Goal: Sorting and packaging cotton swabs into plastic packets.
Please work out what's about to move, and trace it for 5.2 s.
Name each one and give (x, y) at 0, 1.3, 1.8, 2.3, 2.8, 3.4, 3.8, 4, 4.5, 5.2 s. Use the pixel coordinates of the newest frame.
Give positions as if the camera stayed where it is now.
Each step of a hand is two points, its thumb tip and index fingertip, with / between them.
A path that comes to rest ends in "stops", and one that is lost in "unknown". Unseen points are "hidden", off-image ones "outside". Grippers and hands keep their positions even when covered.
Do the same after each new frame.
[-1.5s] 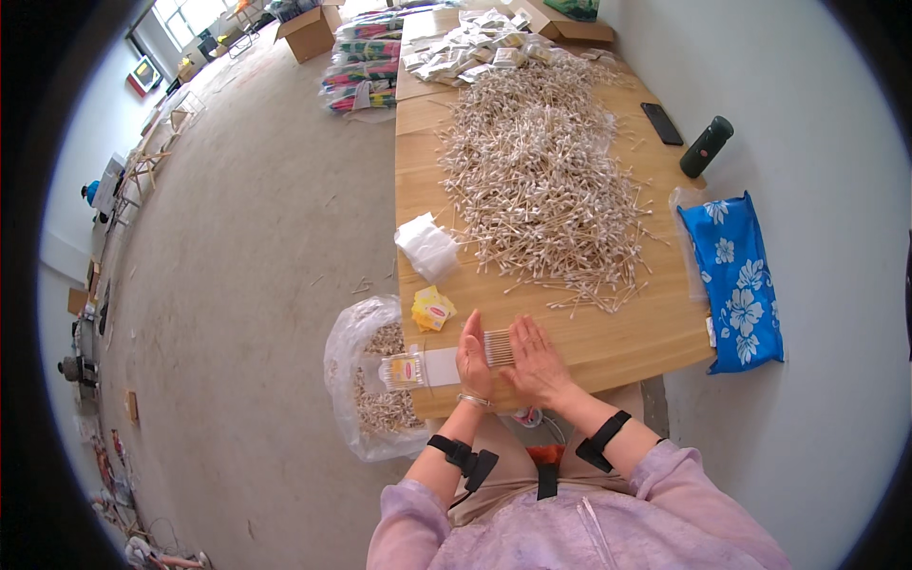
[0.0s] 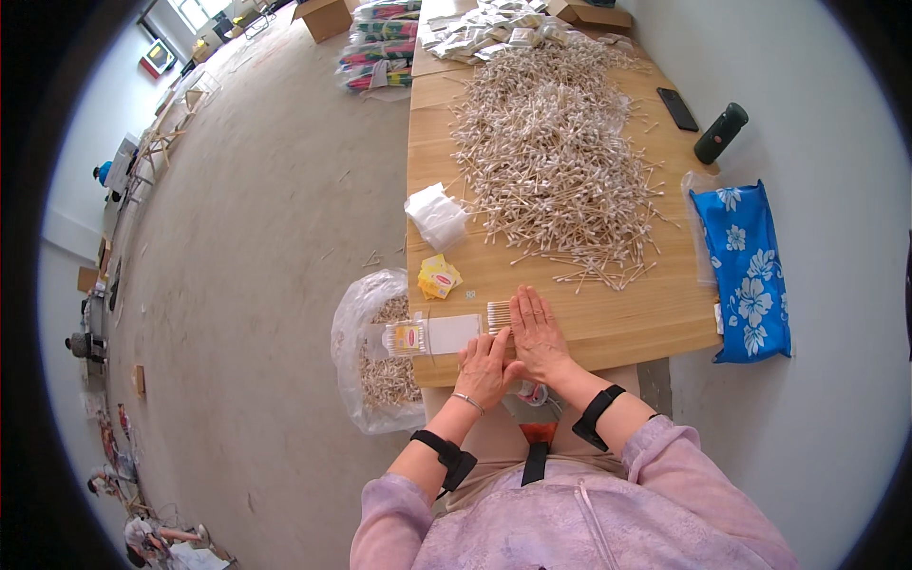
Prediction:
bunch of cotton swabs: (502, 318) (506, 323) (507, 323) (508, 325) (506, 322) (492, 330) (463, 336) (464, 334) (459, 334) (446, 337)
left hand: (521, 365)/(505, 326) (526, 346)/(501, 308) (523, 339)/(499, 304) (518, 336)/(500, 304) (504, 336)/(495, 303) (483, 320)/(475, 299) (450, 326)/(448, 307) (454, 324)/(454, 306) (442, 324)/(443, 305) (399, 321)/(406, 333)
right hand: (507, 347)/(516, 297) (508, 348)/(517, 297) (509, 344)/(517, 296) (509, 344)/(517, 296) (503, 361)/(515, 307) (488, 365)/(505, 315) (460, 362)/(477, 316) (463, 359)/(479, 314) unknown

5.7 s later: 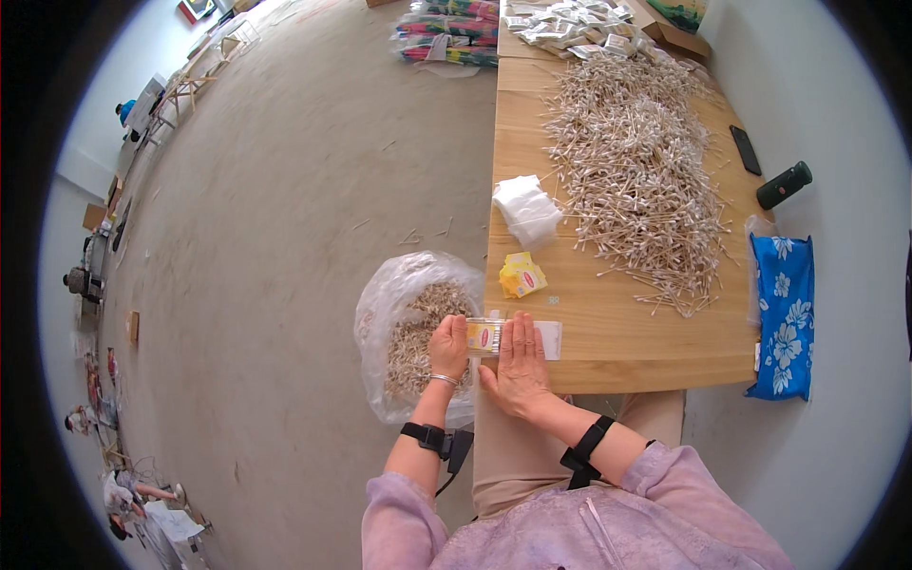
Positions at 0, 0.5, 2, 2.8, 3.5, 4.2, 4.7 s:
left hand: (461, 315)/(464, 333) (461, 314)/(465, 332) (450, 315)/(448, 303) (580, 336)/(589, 307) (587, 338)/(591, 310) (566, 326)/(558, 295) (575, 323)/(571, 298)
right hand: (481, 371)/(511, 321) (483, 372)/(508, 322) (517, 331)/(527, 295) (618, 297)/(624, 270) (627, 287)/(623, 262) (627, 311)/(633, 286) (631, 314)/(629, 306)

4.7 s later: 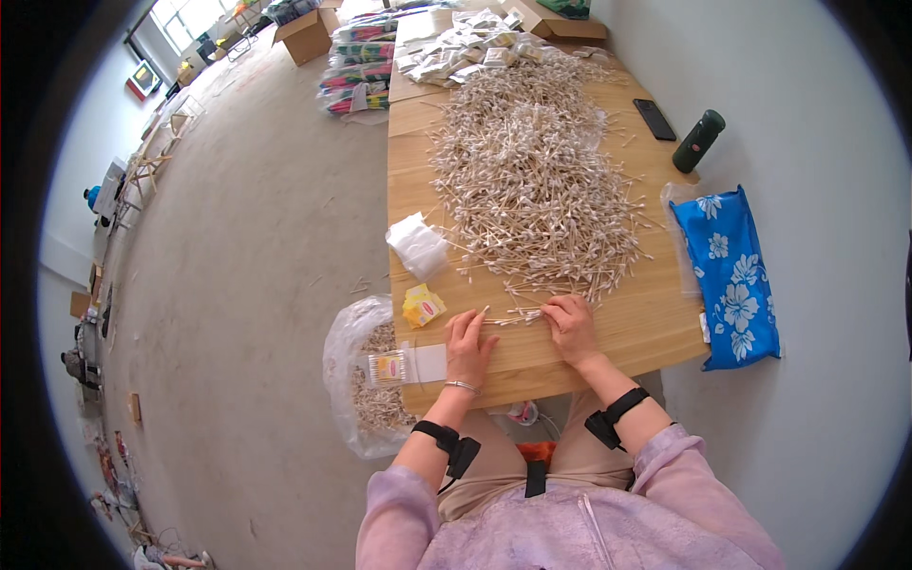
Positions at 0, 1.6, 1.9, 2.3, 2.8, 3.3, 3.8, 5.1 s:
bunch of cotton swabs: (514, 316) (494, 337) (502, 334) (506, 330) (507, 334) (504, 335) (507, 338) (492, 325)
left hand: (492, 338)/(481, 316) (469, 328)/(470, 318) (467, 324)/(464, 318) (483, 322)/(483, 316) (496, 329)/(492, 322) (503, 348)/(492, 323) (501, 353)/(485, 316) (380, 440)/(377, 433)
right hand: (547, 318)/(543, 310) (518, 330)/(514, 325) (531, 323)/(527, 319) (532, 324)/(526, 320) (519, 330)/(515, 322) (515, 307)/(516, 306) (533, 324)/(529, 302) (530, 341)/(530, 314)

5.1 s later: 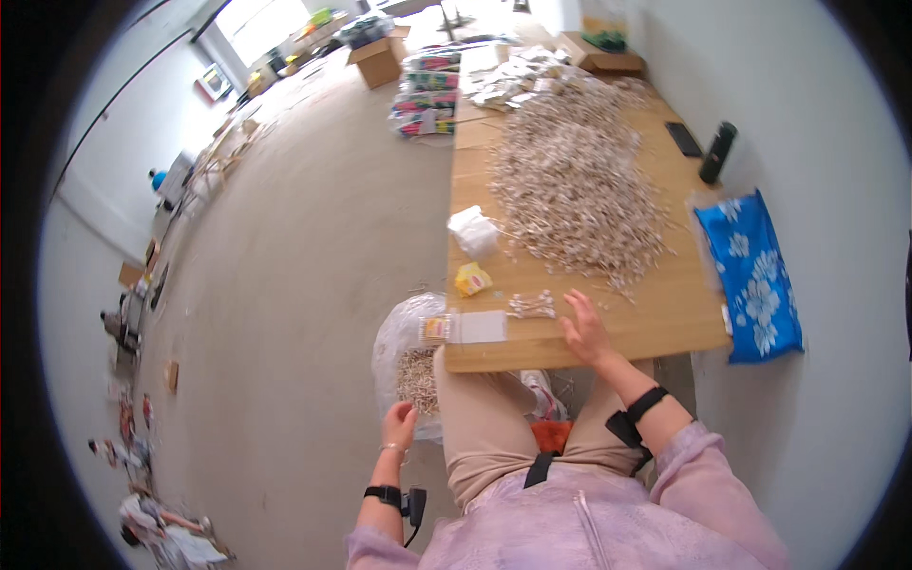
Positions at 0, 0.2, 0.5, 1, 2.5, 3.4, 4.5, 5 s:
bunch of cotton swabs: (530, 305) (530, 305) (530, 305) (530, 305) (526, 323) (534, 315) stops
left hand: (415, 410)/(413, 404) (403, 449)/(401, 445) (396, 452)/(394, 448) (397, 432)/(396, 428) (504, 324)/(496, 299) (502, 325)/(503, 320) (533, 338)/(510, 304) (526, 301)/(526, 294)
right hand: (564, 321)/(566, 298) (561, 325)/(563, 305) (559, 327)/(562, 308) (558, 327)/(562, 309) (529, 364)/(537, 318) (544, 320)/(546, 319) (555, 301)/(551, 294) (536, 311)/(532, 311)

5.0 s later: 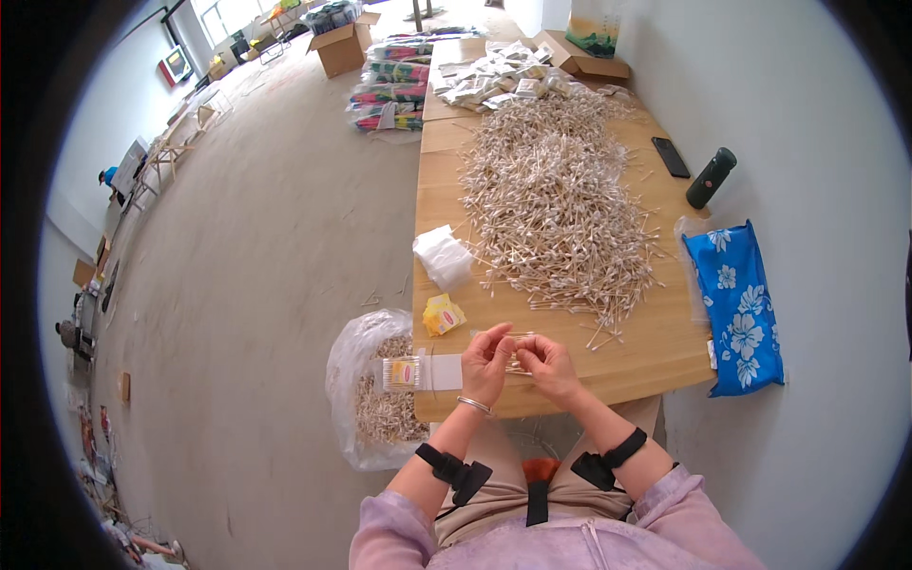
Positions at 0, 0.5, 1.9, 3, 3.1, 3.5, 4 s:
left hand: (508, 338)/(507, 330) (506, 379)/(503, 380) (502, 378)/(484, 337) (483, 368)/(477, 341) stops
right hand: (518, 348)/(513, 347) (521, 396)/(522, 396) (527, 370)/(533, 341) (526, 390)/(538, 351) (527, 385)/(533, 352) (527, 369)/(528, 364) (531, 372)/(539, 350)

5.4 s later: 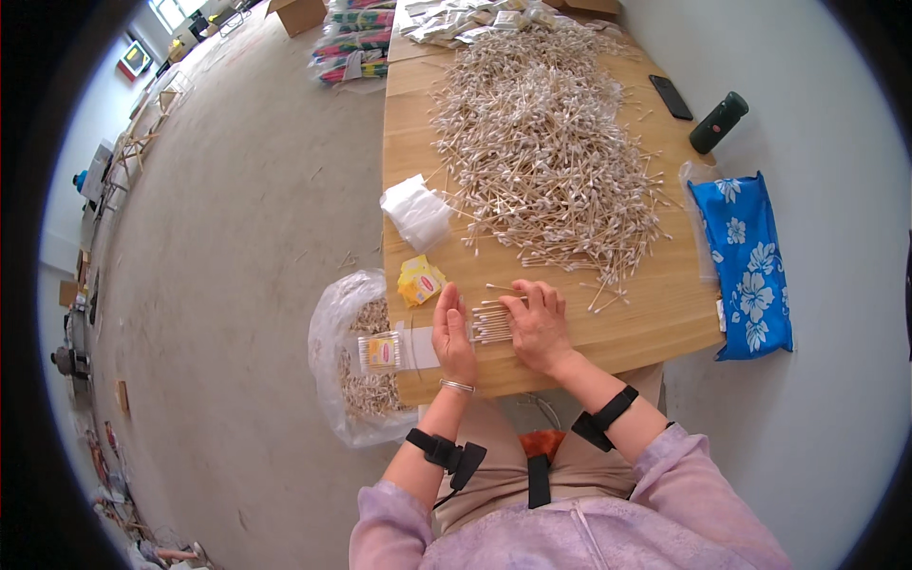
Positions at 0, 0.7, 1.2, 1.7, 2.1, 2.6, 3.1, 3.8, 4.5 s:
bunch of cotton swabs: (494, 322) (495, 327) (483, 329) (486, 330) (480, 332) (486, 334) (479, 337) (481, 336) (471, 338)
right hand: (514, 317)/(507, 299) (521, 314)/(521, 293) (500, 322)/(495, 298) (501, 314)/(495, 290) (478, 363)/(488, 313) (495, 331)/(497, 295) (495, 320)/(487, 298) (480, 368)/(493, 314) (471, 365)/(489, 311)

